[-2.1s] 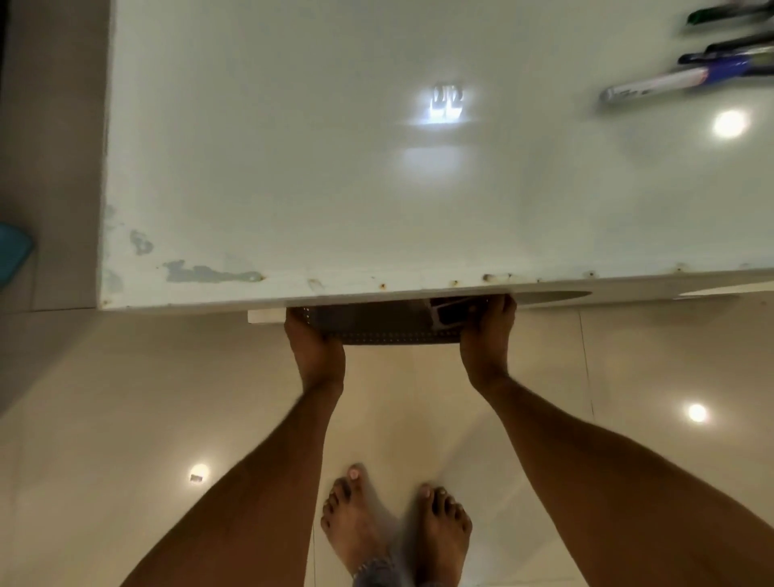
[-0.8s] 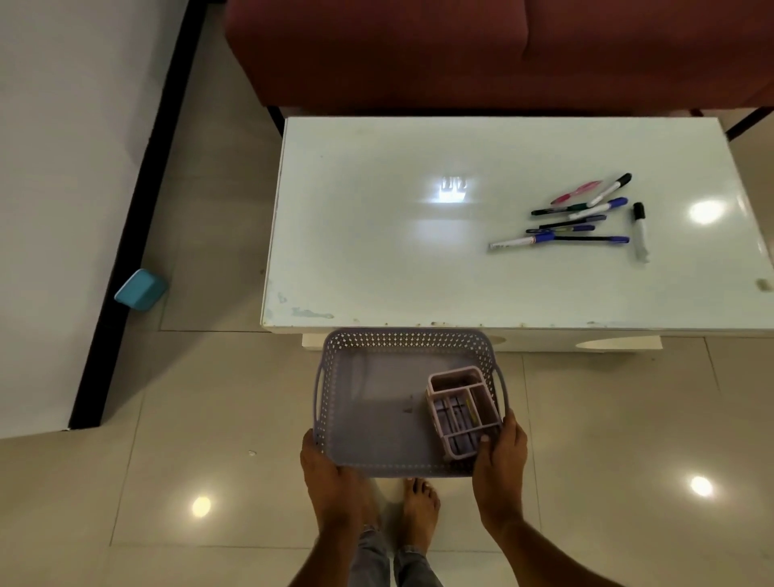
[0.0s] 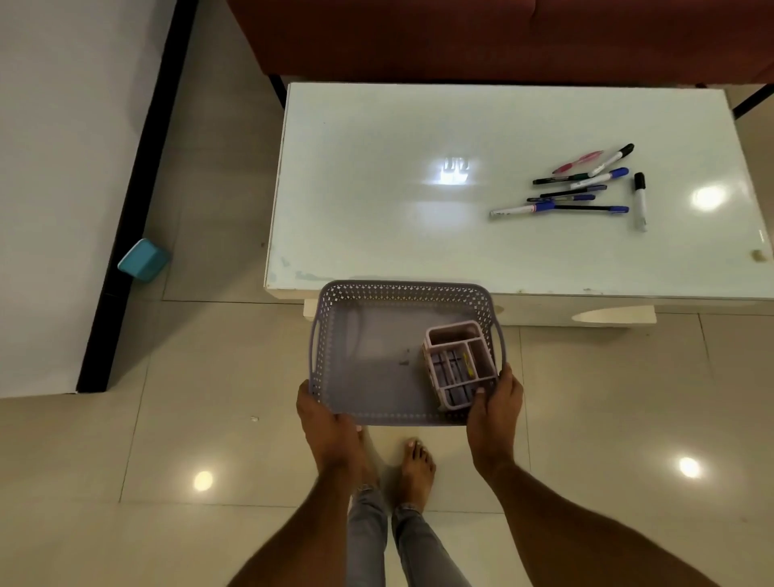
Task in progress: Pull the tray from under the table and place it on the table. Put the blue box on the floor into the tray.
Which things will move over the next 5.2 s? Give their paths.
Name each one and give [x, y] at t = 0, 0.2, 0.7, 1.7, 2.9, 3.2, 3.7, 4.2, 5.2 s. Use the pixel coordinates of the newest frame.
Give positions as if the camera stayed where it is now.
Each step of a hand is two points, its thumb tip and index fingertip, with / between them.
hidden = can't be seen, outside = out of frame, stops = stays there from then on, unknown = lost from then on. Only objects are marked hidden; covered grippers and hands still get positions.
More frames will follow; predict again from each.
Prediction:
gray perforated tray: [406, 353] [404, 351] [400, 315] [392, 192] [407, 201] stops
pink divided pen holder: [460, 366] [458, 363] [458, 330] [436, 192] [457, 197] stops
blue box with pale lid: [144, 260] [144, 260] [144, 260] [144, 260] [144, 260] [144, 260] [144, 260] [141, 263] [156, 112]
left hand: [343, 391]/[331, 381] [340, 391]/[328, 380] [327, 348]/[309, 337] [324, 227]/[310, 204] [272, 179]/[261, 174] [188, 185]/[166, 176] [116, 238]/[105, 241] [111, 256]/[124, 271] [142, 120]/[141, 127]
right hand: [482, 393]/[500, 363] [482, 394]/[499, 363] [482, 360]/[498, 330] [405, 202]/[431, 165] [338, 153]/[372, 116] [190, 170]/[210, 138] [130, 233]/[142, 208] [132, 244]/[143, 234] [170, 106]/[183, 88]

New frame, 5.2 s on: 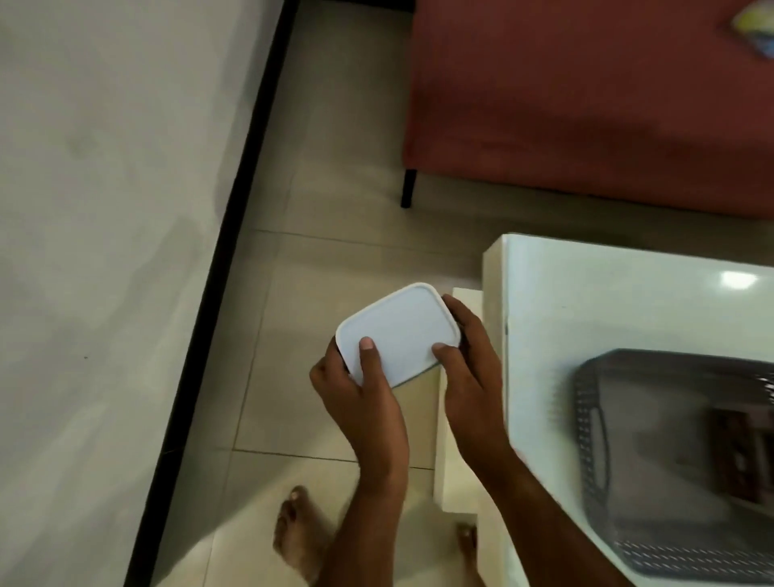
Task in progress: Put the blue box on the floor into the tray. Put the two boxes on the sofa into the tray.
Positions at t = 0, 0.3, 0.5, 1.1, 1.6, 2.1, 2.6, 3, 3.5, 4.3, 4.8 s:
blue box with pale lid: [398, 335] [649, 395] [714, 422] [636, 420] stops
small box with pink lid: hidden hidden hidden hidden outside outside outside outside outside [735, 1] outside
left hand: [365, 339]/[347, 334] [649, 401]/[596, 376] [721, 452]/[670, 425] [676, 474]/[628, 449] [701, 478]/[642, 459] [627, 299]/[577, 254] [583, 26]/[551, 0] outside outside outside outside
right hand: [438, 341]/[448, 299] [712, 397]/[728, 359] [772, 414]/outside [663, 396]/[649, 369] [696, 400]/[690, 366] [636, 281]/[656, 248] [613, 67]/[649, 30] outside outside outside outside

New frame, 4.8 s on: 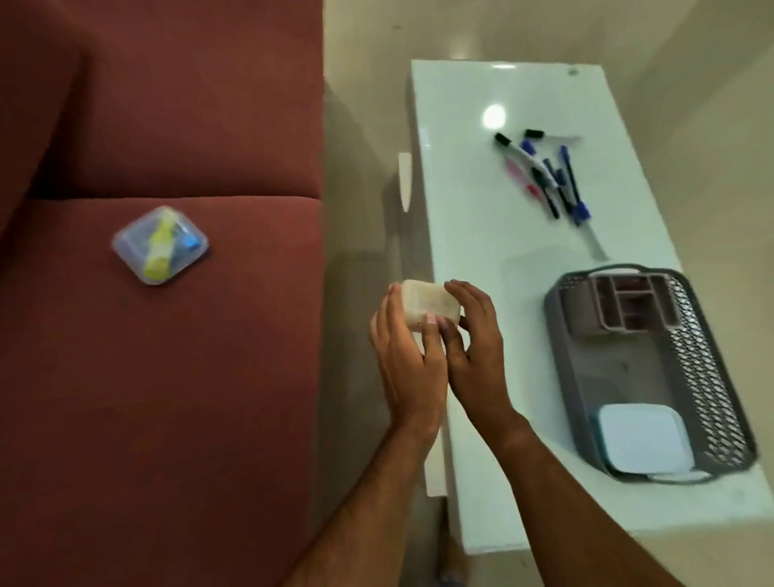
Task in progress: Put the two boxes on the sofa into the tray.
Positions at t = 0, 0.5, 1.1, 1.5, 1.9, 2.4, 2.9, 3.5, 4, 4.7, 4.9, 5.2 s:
small box with pink lid: [431, 304] [641, 354] [617, 375] [613, 375] [604, 372] stops
clear box with gray-blue lid: [160, 244] [160, 244] [160, 244] [160, 244] [160, 244] [160, 244] [162, 242] [254, 216] [523, 263] [705, 379] [701, 370] [680, 368]
left hand: [427, 314]/[397, 285] [629, 370]/[607, 343] [610, 369]/[583, 367] [604, 365]/[576, 344] [622, 378]/[588, 356] [395, 264]/[368, 245] [127, 229]/[92, 236] [220, 206]/[204, 208] [492, 236]/[503, 236] [710, 401]/[662, 346] [693, 401]/[662, 348] [675, 399]/[660, 357]
right hand: [442, 314]/[447, 285] [689, 334]/[680, 341] [628, 360]/[624, 370] [619, 361]/[619, 366] [634, 331]/[634, 333] [397, 250]/[410, 237] [183, 220]/[207, 201] [258, 205]/[273, 175] [549, 278]/[555, 235] [765, 425]/[744, 375] [726, 394]/[730, 364] [698, 391]/[701, 361]

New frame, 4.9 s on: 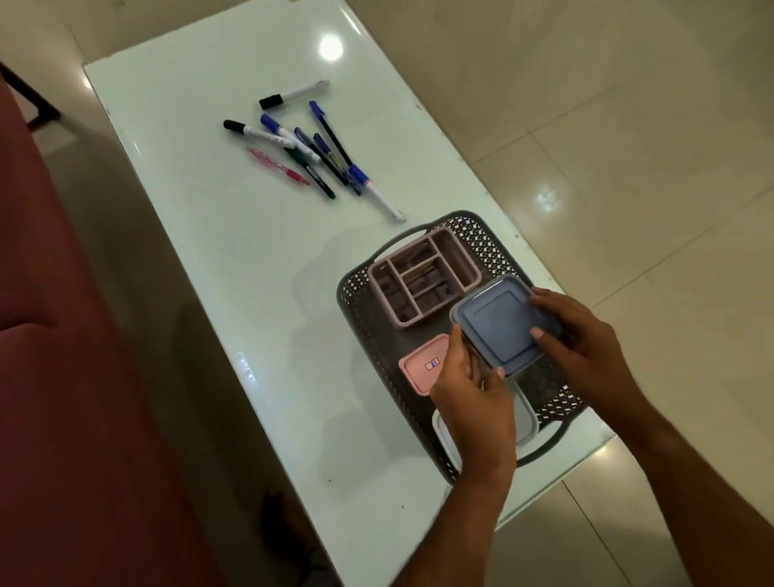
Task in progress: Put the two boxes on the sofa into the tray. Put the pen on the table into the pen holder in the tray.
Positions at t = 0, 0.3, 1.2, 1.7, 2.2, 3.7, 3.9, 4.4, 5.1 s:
clear box with gray-blue lid: [504, 323] [495, 320] [481, 318] stops
bunch of blue pens: [329, 151] [329, 151] [329, 151] [329, 151] [329, 151] [314, 139] [328, 104] [351, 136] [497, 184]
black-capped marker and pink pen: [269, 150] [269, 150] [269, 150] [269, 150] [269, 150] [267, 159] [266, 154] [254, 140] [341, 158]
left hand: [499, 372]/[454, 324] [490, 369]/[466, 324] [500, 358]/[466, 311] [451, 325]/[464, 332] [264, 172]/[254, 171] [266, 168]/[257, 154] [256, 165]/[257, 158] [270, 131]/[274, 137] [366, 143]/[372, 157]
right hand: [538, 335]/[530, 301] [523, 332]/[515, 298] [502, 361]/[510, 312] [459, 225]/[454, 215] [326, 166]/[346, 145] [329, 171]/[334, 148] [335, 129]/[339, 127] [327, 125]/[330, 161] [466, 169]/[445, 204]

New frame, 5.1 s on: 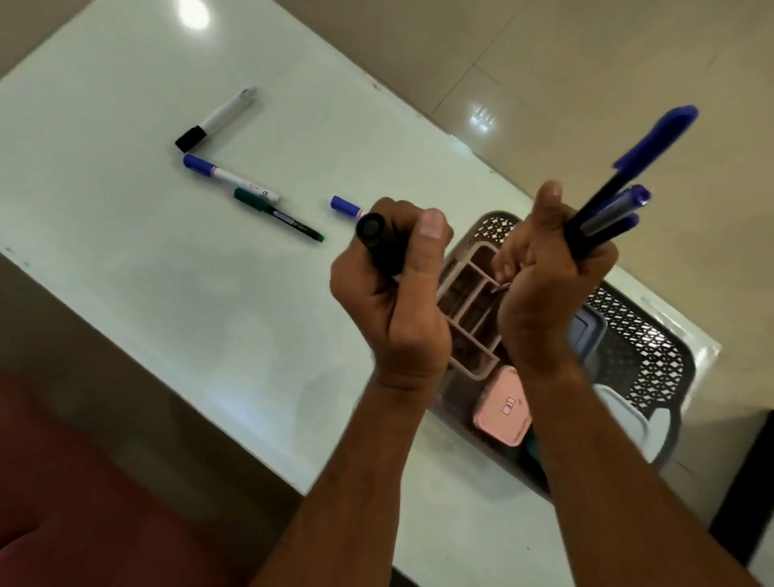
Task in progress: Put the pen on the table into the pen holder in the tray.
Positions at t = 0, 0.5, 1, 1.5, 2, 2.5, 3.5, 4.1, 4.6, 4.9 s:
bunch of blue pens: [605, 212] [590, 223] [551, 213] [590, 232] [540, 268] [493, 244] stops
black-capped marker and pink pen: [382, 242] [449, 287] [457, 319] [458, 318] [459, 321] [449, 321] [454, 327] stops
blue-capped white marker: [230, 178] [230, 178] [230, 178] [230, 178] [230, 178] [230, 178] [229, 186] [160, 173] [370, 174] [449, 233]
blue-capped marker and green pen: [314, 213] [314, 213] [314, 213] [314, 213] [314, 213] [314, 213] [328, 215] [331, 228] [601, 270] [571, 309]
left hand: [421, 218]/[444, 241] [483, 272]/[494, 295] [482, 295]/[482, 309] [481, 296]/[480, 304] [482, 295]/[482, 302] [467, 295]/[465, 290] [201, 151]/[202, 178] [125, 161]/[149, 165] [364, 166]/[359, 142] [454, 229]/[448, 195]
right hand: [535, 191]/[522, 246] [526, 211]/[536, 254] [513, 219]/[517, 233] [553, 233]/[532, 228] [526, 272]/[534, 255] [550, 234]/[574, 209] [296, 209]/[310, 198] [306, 237]/[307, 235] [541, 250]/[592, 211] [544, 292]/[583, 276]

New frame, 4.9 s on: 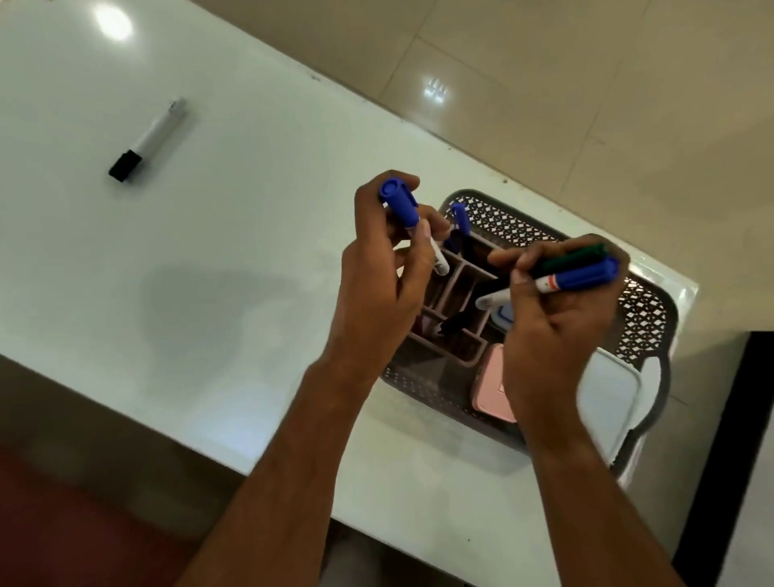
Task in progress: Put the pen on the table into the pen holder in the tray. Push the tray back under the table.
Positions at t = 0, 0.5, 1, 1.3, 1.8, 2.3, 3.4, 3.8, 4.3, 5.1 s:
blue box with pale lid: [601, 403] [601, 403] [601, 403] [601, 403] [601, 403] [601, 403] [601, 403] [601, 403] [601, 403] [616, 409]
small box with pink lid: [492, 384] [492, 384] [492, 384] [492, 384] [492, 384] [492, 384] [492, 384] [492, 384] [492, 384] [528, 388]
clear box with gray-blue lid: [504, 315] [504, 315] [504, 315] [504, 315] [504, 315] [504, 315] [504, 315] [504, 315] [504, 315] [551, 305]
blue-capped white marker: [414, 224] [428, 245] [446, 250] [446, 252] [446, 252] [446, 252] [446, 252] [446, 252] [446, 252] [441, 261]
blue-capped marker and green pen: [550, 278] [524, 293] [522, 291] [524, 291] [499, 294] stops
black-capped white marker: [148, 139] [148, 139] [148, 139] [148, 139] [148, 139] [154, 158] [540, 250] [470, 288] [478, 279] [464, 288]
left hand: [417, 221]/[404, 185] [442, 250]/[438, 195] [435, 247]/[434, 212] [318, 188]/[324, 174] [127, 166]/[102, 148] [139, 190]/[134, 182] [459, 238]/[457, 205] [423, 266]/[423, 241] [401, 259]/[395, 232] [421, 276]/[445, 260]
right hand: [520, 269]/[556, 247] [503, 285]/[542, 265] [508, 277]/[541, 256] [512, 271]/[547, 246] [329, 172]/[323, 140] [231, 216]/[203, 164] [511, 259]/[564, 231] [476, 288]/[524, 236] [671, 338]/[684, 325] [648, 390]/[662, 357]

